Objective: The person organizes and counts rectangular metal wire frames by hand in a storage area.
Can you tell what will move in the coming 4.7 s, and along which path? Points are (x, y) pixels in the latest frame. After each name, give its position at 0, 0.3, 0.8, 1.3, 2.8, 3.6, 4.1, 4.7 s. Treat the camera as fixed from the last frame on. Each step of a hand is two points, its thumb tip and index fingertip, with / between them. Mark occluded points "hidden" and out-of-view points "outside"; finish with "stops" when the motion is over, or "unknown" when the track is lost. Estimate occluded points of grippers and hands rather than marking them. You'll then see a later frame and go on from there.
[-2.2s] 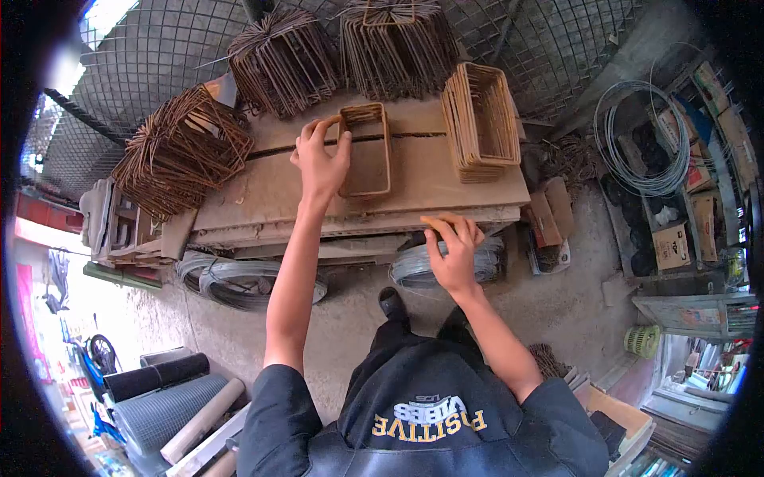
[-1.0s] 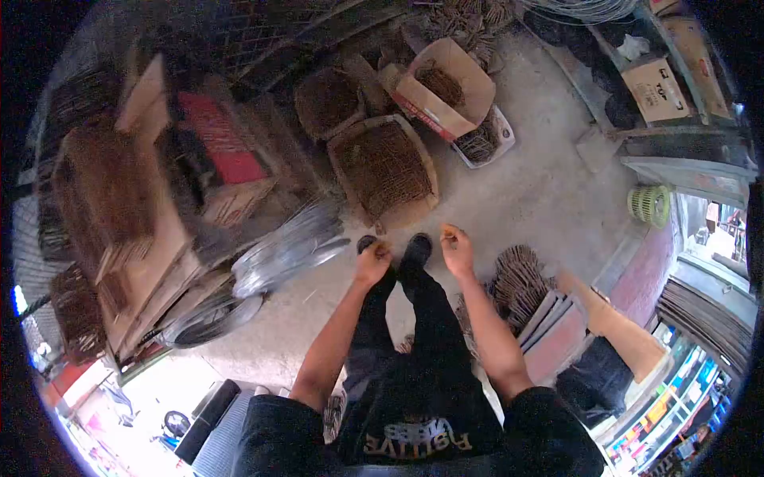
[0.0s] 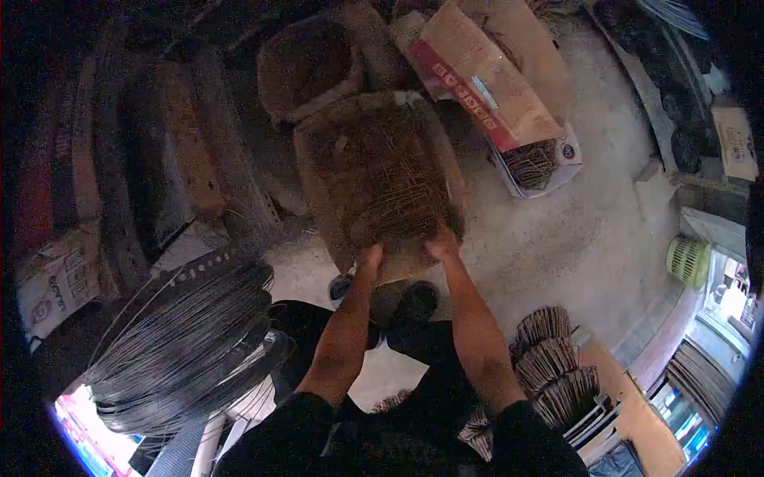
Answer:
rusty rectangular wire frame: (406, 228) (410, 248) (414, 249) hidden hidden hidden hidden hidden
left hand: (381, 237)/(382, 237) (380, 256)/(379, 254) (348, 299)/(340, 260) unknown
right hand: (426, 228)/(436, 208) (443, 250)/(453, 232) (527, 399)/(532, 353) unknown

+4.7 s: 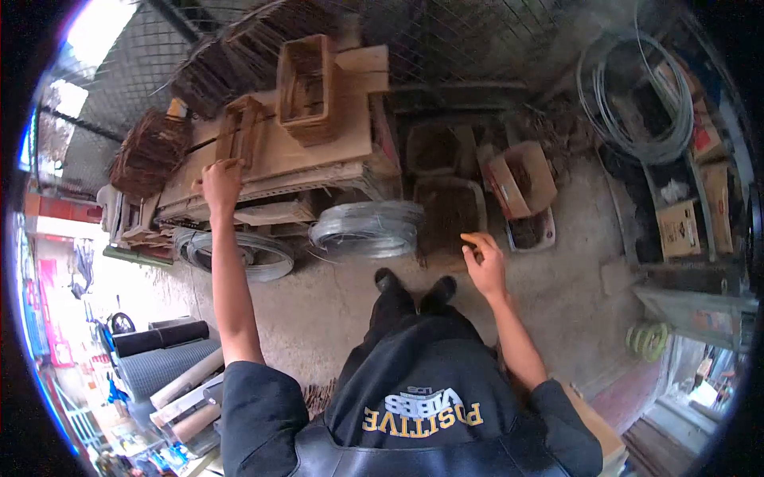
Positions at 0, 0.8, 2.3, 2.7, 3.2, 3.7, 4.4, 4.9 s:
rusty rectangular wire frame: hidden hidden (471, 232) (442, 211) (352, 233) (233, 203) (225, 135) (235, 135)
left hand: (243, 162)/(236, 159) (442, 262)/(443, 256) (450, 251)/(450, 245) (417, 248)/(420, 237) (312, 253)/(316, 241) (192, 215)/(197, 205) (207, 114)/(211, 112) (221, 108)/(223, 108)
right hand: (465, 247)/(464, 235) (470, 267)/(472, 263) (479, 250)/(477, 245) (486, 224)/(493, 205) (387, 222)/(377, 212) (256, 195)/(258, 186) (225, 180)/(225, 169) (227, 169)/(228, 163)

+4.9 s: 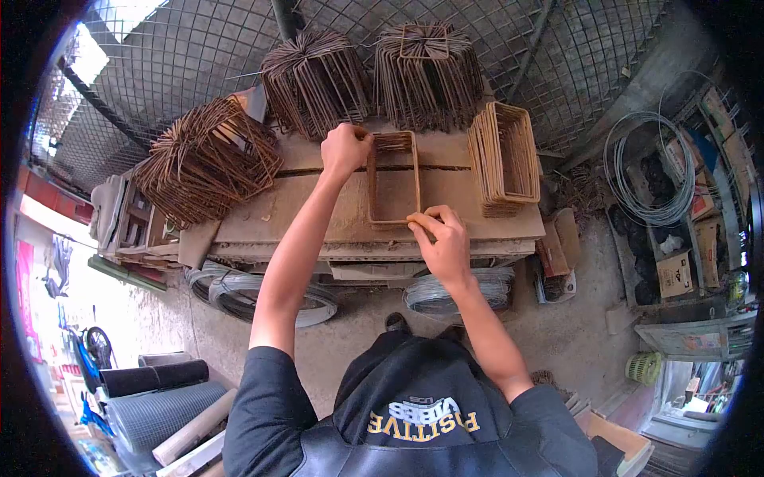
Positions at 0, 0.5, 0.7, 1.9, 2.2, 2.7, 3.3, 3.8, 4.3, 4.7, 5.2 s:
rusty rectangular wire frame: hidden hidden hidden hidden hidden hidden (499, 302) (549, 298) (550, 294) (506, 278) (408, 185)
left hand: (370, 136)/(365, 136) (369, 155)/(362, 143) (375, 209)/(376, 197) (521, 324)/(520, 319) (494, 318)/(490, 317) (478, 299)/(477, 295) (485, 303)/(485, 296) (545, 296)/(542, 281) (543, 299)/(541, 284) (477, 277)/(474, 262) (386, 133)/(383, 120)
right hand: (414, 226)/(414, 218) (447, 255)/(448, 236) (476, 278)/(479, 263) (547, 334)/(547, 329) (522, 325)/(522, 321) (501, 298)/(507, 295) (516, 305)/(522, 296) (566, 314)/(570, 305) (571, 302)/(571, 299) (541, 298)/(546, 286) (437, 254)/(433, 244)

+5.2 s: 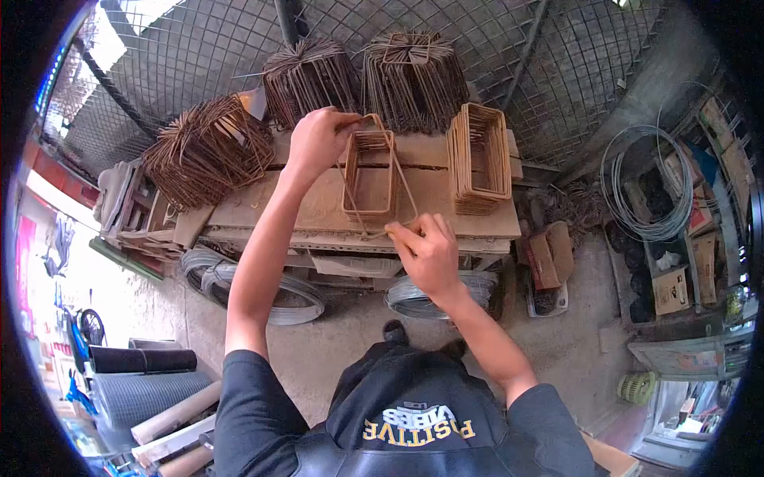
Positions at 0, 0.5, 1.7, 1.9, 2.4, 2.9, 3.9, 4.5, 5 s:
rusty rectangular wire frame: hidden hidden hidden hidden hidden hidden (486, 306) (541, 292) (546, 285)
left hand: (357, 127)/(356, 116) (366, 127)/(370, 122) (367, 197)/(371, 180) (406, 260)/(412, 249) (534, 310)/(538, 300) (484, 330)/(481, 327) (476, 311)/(478, 301) (530, 295)/(531, 276) (533, 291)/(533, 278)
right hand: (397, 240)/(394, 229) (366, 215)/(364, 208) (420, 256)/(415, 243) (468, 277)/(467, 266) (559, 304)/(557, 297) (524, 325)/(523, 324) (497, 308)/(503, 304) (559, 297)/(560, 293) (565, 291)/(562, 288)

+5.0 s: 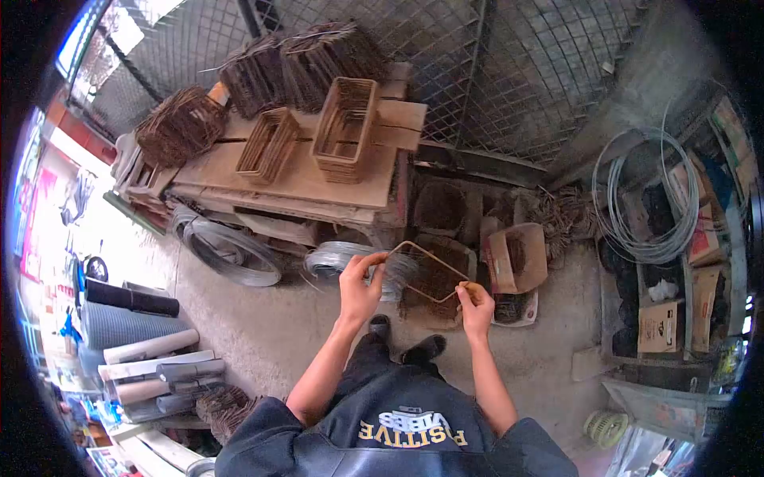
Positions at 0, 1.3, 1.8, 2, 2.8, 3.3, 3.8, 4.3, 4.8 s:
rusty rectangular wire frame: (427, 272) (262, 139) (265, 142) stops
left hand: (381, 267)/(383, 253) (260, 109)/(267, 104) (265, 114)/(266, 109) (265, 113)/(266, 109) (260, 154)/(250, 136) (389, 267)/(392, 254) (420, 315)/(420, 312) (418, 295)/(418, 294) (420, 294)/(422, 288)
right hand: (461, 287)/(462, 283) (242, 167)/(244, 163) (247, 174)/(247, 168) (250, 174)/(249, 168) (390, 260)/(391, 247) (485, 320)/(487, 310) (451, 328)/(453, 326) (442, 308)/(453, 302) (446, 306)/(454, 299)

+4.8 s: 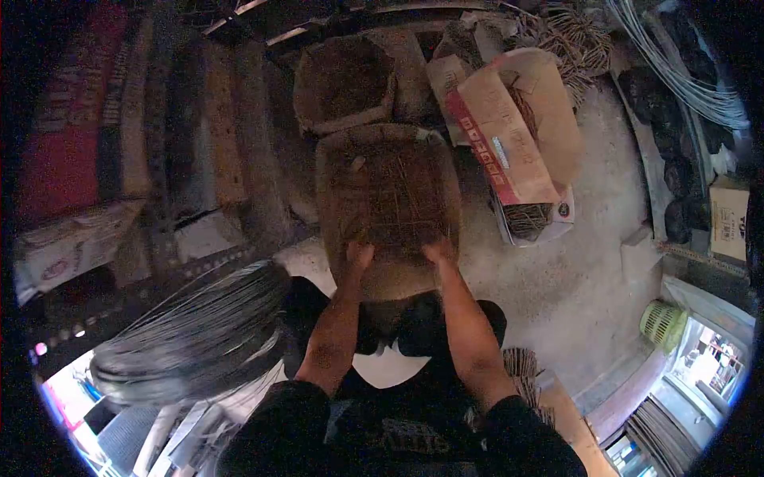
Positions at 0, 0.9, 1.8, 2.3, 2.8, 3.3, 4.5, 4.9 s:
rusty rectangular wire frame: (400, 238) outside hidden hidden hidden hidden hidden hidden
right hand: (421, 243)/(430, 223) outside/(539, 451) unknown

